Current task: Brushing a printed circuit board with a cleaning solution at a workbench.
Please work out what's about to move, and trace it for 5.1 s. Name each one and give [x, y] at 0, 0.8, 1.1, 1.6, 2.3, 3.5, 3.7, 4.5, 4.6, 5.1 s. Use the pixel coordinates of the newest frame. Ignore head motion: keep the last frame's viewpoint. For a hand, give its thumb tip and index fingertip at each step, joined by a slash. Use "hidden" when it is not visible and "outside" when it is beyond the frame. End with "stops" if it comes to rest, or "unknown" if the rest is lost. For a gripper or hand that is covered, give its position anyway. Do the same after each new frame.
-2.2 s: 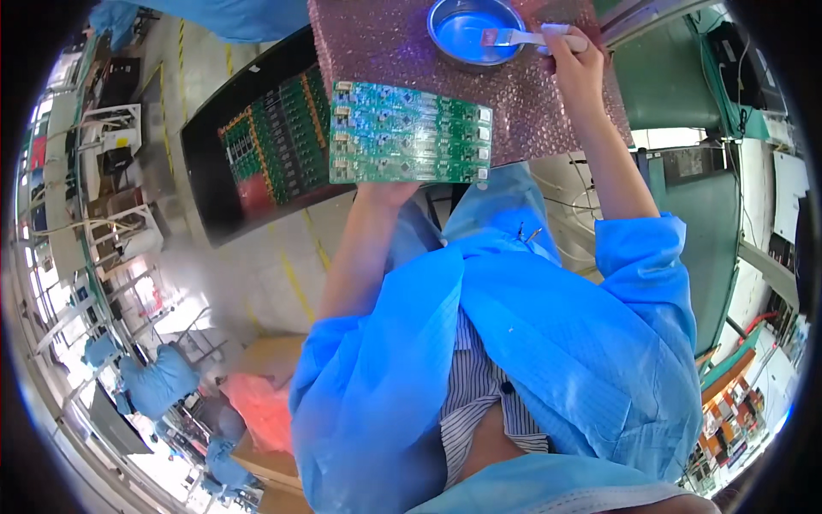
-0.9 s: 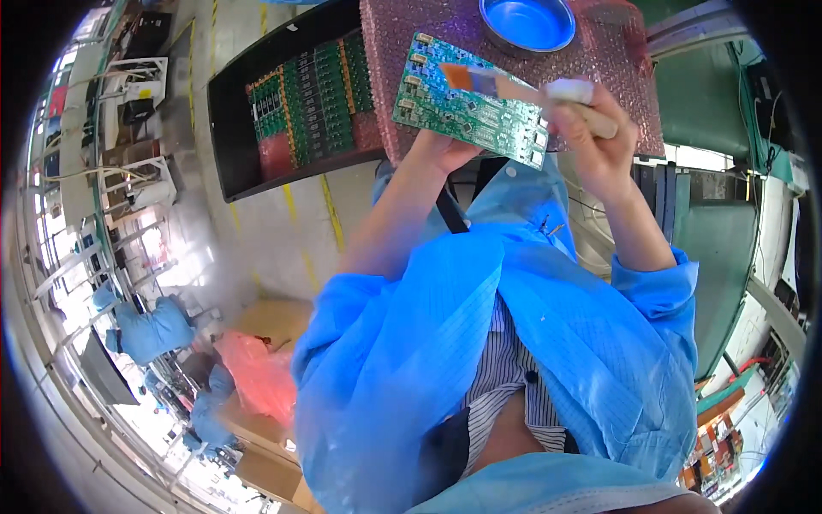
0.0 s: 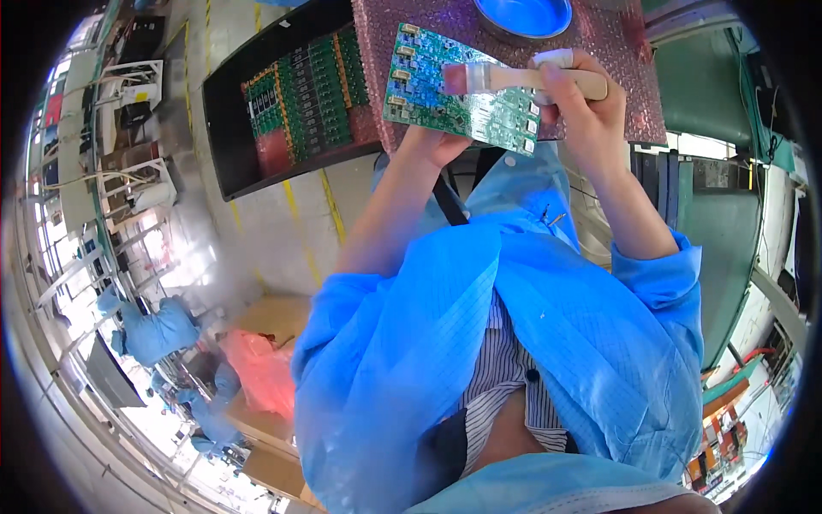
wooden-handled flat brush: [519, 80] [497, 98] [462, 140] [463, 144] [507, 96] [542, 38] [551, 49] [460, 3] outside outside
green circuit board panel: [462, 90] [456, 86] [455, 83] [456, 85] [447, 89] [449, 94] [439, 93] [364, 4] outside outside
left hand: [451, 76]/[481, 76] [446, 78]/[475, 74] [448, 86]/[476, 81] [434, 82]/[470, 76] [436, 87]/[463, 82] [429, 79]/[458, 74] [422, 74]/[453, 74] outside outside outside
right hand: [546, 70]/[532, 66] [532, 104]/[520, 86] [476, 160]/[472, 136] [484, 158]/[476, 139] [529, 107]/[516, 95] [562, 37]/[547, 30] [558, 41]/[546, 33] outside outside outside

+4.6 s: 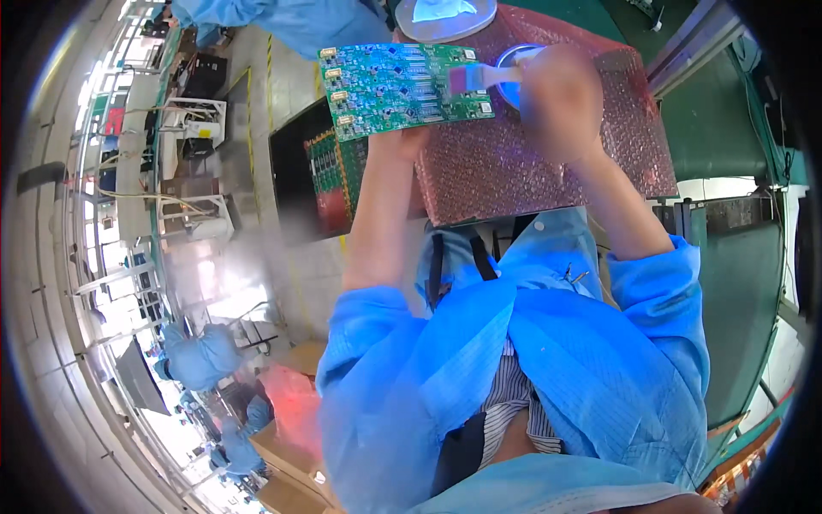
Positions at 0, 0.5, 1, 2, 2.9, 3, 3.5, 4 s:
wooden-handled flat brush: [507, 76] [494, 74] [491, 38] [494, 64] [506, 71] [483, 71] [490, 77] [446, 80]
green circuit board panel: [406, 87] [421, 64] [442, 84] [391, 82] [382, 83] [389, 88] [396, 93] [402, 105]
left hand: [391, 74]/[408, 67] [408, 50]/[425, 43] [420, 55]/[446, 47] [370, 62]/[394, 49] [364, 70]/[387, 52] [372, 75]/[393, 57] [379, 75]/[402, 59] [381, 87]/[405, 73]
right hand: [519, 70]/[508, 72] [511, 66]/[501, 63] [522, 30]/[507, 29] [505, 59]/[496, 66] [505, 66]/[498, 67] [502, 65]/[490, 61] [490, 78]/[479, 72] [477, 66]/[466, 70]

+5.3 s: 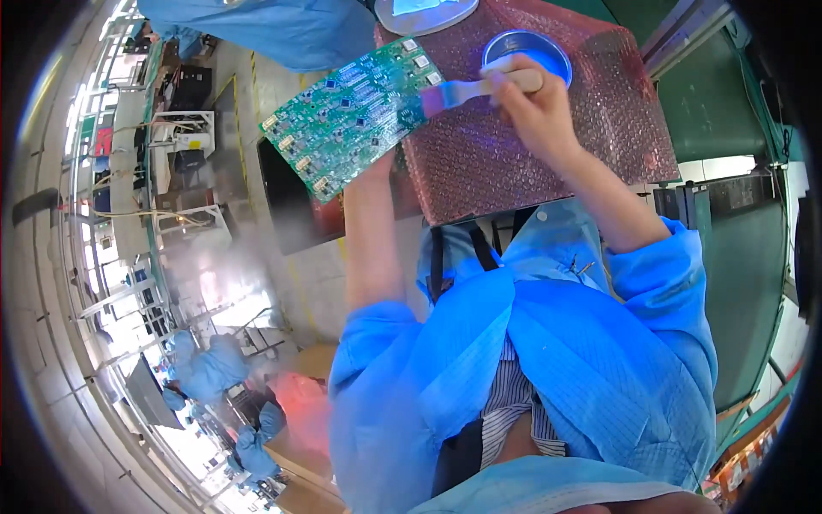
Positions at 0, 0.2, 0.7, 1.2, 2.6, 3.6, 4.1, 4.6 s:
wooden-handled flat brush: [480, 87] [459, 109] [450, 95] [547, 46] [531, 74] [528, 128] [520, 149] [490, 102]
green circuit board panel: [356, 114] [355, 118] [358, 124] [358, 142] [410, 131] [394, 140] [388, 136] [388, 140]
left hand: [328, 107]/[350, 83] [327, 111]/[348, 88] [333, 117]/[354, 91] [331, 137]/[353, 111] [385, 123]/[411, 100] [372, 137]/[396, 112] [368, 129]/[392, 107] [364, 133]/[390, 110]
right hand: [487, 81]/[476, 78] [485, 87]/[473, 83] [476, 77]/[461, 81] [559, 39]/[550, 37] [553, 78]/[545, 62] [543, 127]/[537, 118] [530, 150]/[523, 141] [508, 102]/[501, 92]

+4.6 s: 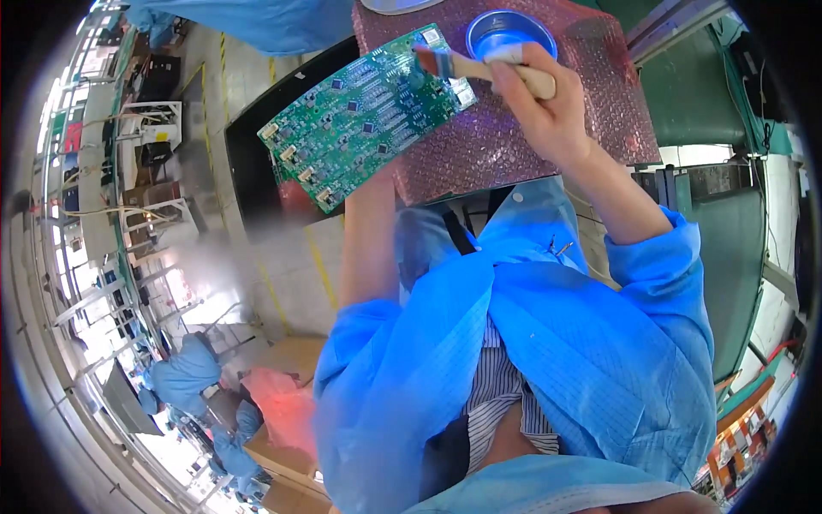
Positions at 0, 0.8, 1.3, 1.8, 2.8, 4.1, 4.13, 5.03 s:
wooden-handled flat brush: [482, 71] [491, 41] [506, 115] [627, 123] [730, 233] [540, 70] [543, 69] [565, 55]
green circuit board panel: [366, 113] [371, 113] [358, 107] [451, 83] [671, 63] stops
left hand: [341, 106]/[370, 83] [352, 100]/[379, 74] [333, 105]/[360, 77] [413, 66]/[454, 48] [648, 93]/[655, 91] [402, 132]/[412, 128] [401, 132]/[411, 128] [304, 155]/[293, 134]
right hand: [501, 72]/[493, 61] [511, 37]/[503, 36] [518, 107]/[513, 107] [638, 125]/[631, 121] [741, 251]/[738, 247] [567, 55]/[562, 57] [569, 55]/[564, 56] [586, 51]/[583, 50]

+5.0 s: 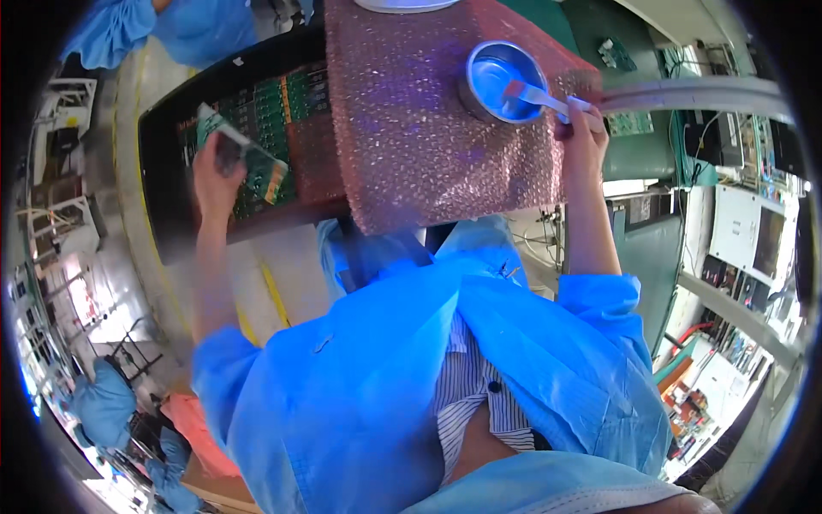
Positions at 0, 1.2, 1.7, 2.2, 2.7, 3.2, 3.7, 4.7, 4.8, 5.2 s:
wooden-handled flat brush: [552, 103] [579, 111] [583, 120] [536, 158] [552, 174] [547, 163] [556, 151] [552, 101] [543, 100] [538, 99]
green circuit board panel: [242, 153] [431, 163] [450, 154] [470, 167] [461, 168] [457, 166] [443, 165] [400, 168] [402, 174] [407, 174]
left hand: [237, 162]/[227, 135] [409, 147]/[439, 139] [435, 141]/[458, 137] [466, 141]/[495, 144] [447, 146]/[476, 146] [440, 145]/[470, 149] [422, 140]/[451, 141] [373, 148]/[407, 146] [369, 156]/[405, 154] [379, 155]/[417, 154]
right hand: [575, 105]/[571, 102] [597, 109]/[589, 105] [604, 125]/[594, 112] [549, 177]/[546, 157] [566, 183]/[559, 166] [573, 164]/[559, 150] [578, 154]/[562, 144] [568, 97]/[560, 95] [557, 94]/[549, 94] [551, 94]/[544, 93]

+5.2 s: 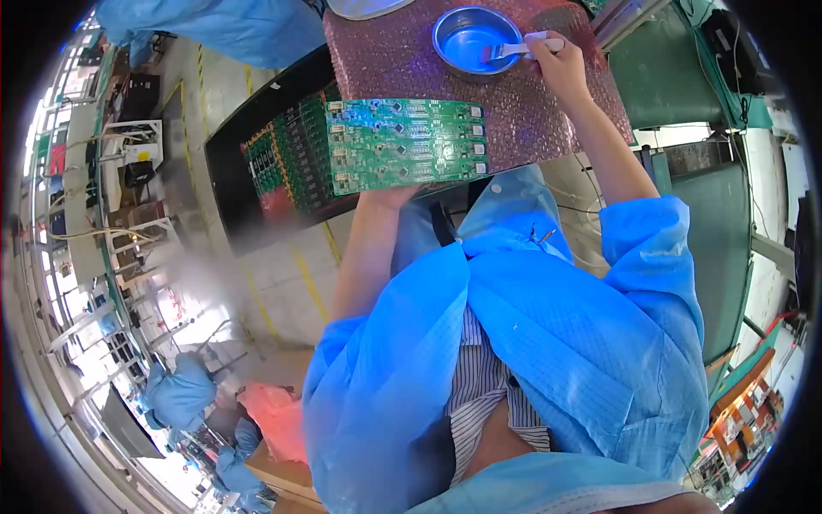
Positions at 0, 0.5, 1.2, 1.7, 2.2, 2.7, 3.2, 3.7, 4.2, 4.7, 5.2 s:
wooden-handled flat brush: [523, 49] [574, 50] [450, 116] [472, 115] [483, 98] [511, 59] [521, 49] [578, 52] [454, 123] [446, 134] [467, 113]
green circuit board panel: [407, 144] [423, 134] [440, 126] [438, 123] [430, 120] [403, 127] [404, 140] [424, 127] [437, 121] stops
left hand: [379, 133]/[411, 125] [403, 129]/[425, 123] [432, 114]/[465, 106] [423, 113]/[453, 105] [413, 111]/[443, 106] [384, 116]/[411, 108] [377, 133]/[407, 125] [404, 119]/[431, 113] [424, 106]/[456, 102] [430, 114]/[457, 112] [422, 113]/[451, 109]
right hand: [531, 39]/[528, 42] [590, 44]/[584, 42] [475, 128]/[467, 112] [488, 110]/[481, 99] [499, 90]/[486, 94] [521, 53]/[516, 56] [532, 40]/[528, 43] [597, 44]/[589, 41] [486, 138]/[477, 120] [462, 140]/[453, 126] [493, 103]/[481, 104]

